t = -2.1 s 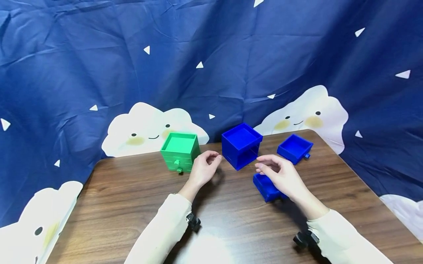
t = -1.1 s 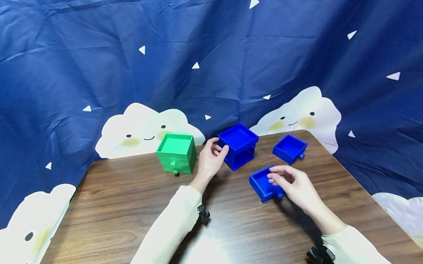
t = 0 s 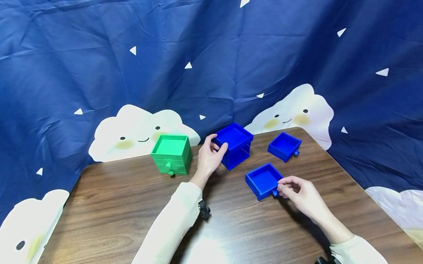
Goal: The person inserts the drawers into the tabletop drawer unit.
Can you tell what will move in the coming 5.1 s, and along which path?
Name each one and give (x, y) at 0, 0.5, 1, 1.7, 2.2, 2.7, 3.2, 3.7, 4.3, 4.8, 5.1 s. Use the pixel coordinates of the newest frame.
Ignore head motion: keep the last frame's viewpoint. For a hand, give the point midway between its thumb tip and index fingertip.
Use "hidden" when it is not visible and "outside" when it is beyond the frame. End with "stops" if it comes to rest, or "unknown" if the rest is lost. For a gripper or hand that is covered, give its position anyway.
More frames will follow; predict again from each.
blue plastic drawer with knob: (264, 182) (264, 182) (265, 181) (265, 180) (265, 177) (259, 171) (254, 168) (251, 165) (249, 164) stops
right hand: (282, 186) (284, 190) (279, 195) (279, 194) (278, 189) (274, 181) (270, 178) (266, 175) (264, 174) (262, 173) (261, 172)

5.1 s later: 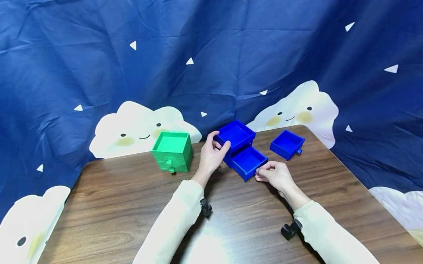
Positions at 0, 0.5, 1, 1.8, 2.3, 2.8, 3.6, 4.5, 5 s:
blue plastic drawer with knob: (249, 163) (247, 161) (246, 160) (242, 157) (241, 156) stops
right hand: (263, 171) (261, 169) (258, 168) (253, 164) (251, 161) (249, 159) (252, 159) (287, 154) (305, 152)

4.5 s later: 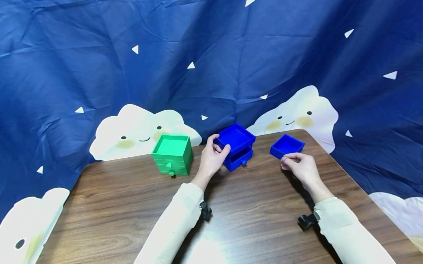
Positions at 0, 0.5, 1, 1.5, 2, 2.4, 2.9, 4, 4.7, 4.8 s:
blue plastic drawer with knob: (288, 147) (288, 147) (288, 147) (288, 148) (287, 149) (288, 151) (290, 152) (283, 156) (277, 156) (276, 157)
right hand: (287, 158) (305, 156) (308, 154) (304, 153) (302, 155) (301, 157) (302, 159) (296, 164) (290, 165) (289, 165)

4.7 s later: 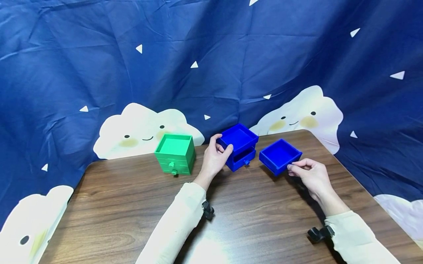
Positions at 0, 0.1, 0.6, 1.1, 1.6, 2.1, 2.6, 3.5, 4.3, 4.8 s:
blue plastic drawer with knob: (280, 156) (279, 157) (274, 157) (268, 158) (263, 159) (258, 159) (256, 159) (253, 159) (251, 158) (249, 156)
right hand: (293, 165) (293, 166) (287, 166) (282, 167) (276, 168) (271, 168) (270, 168) (266, 169) (263, 166) (260, 163)

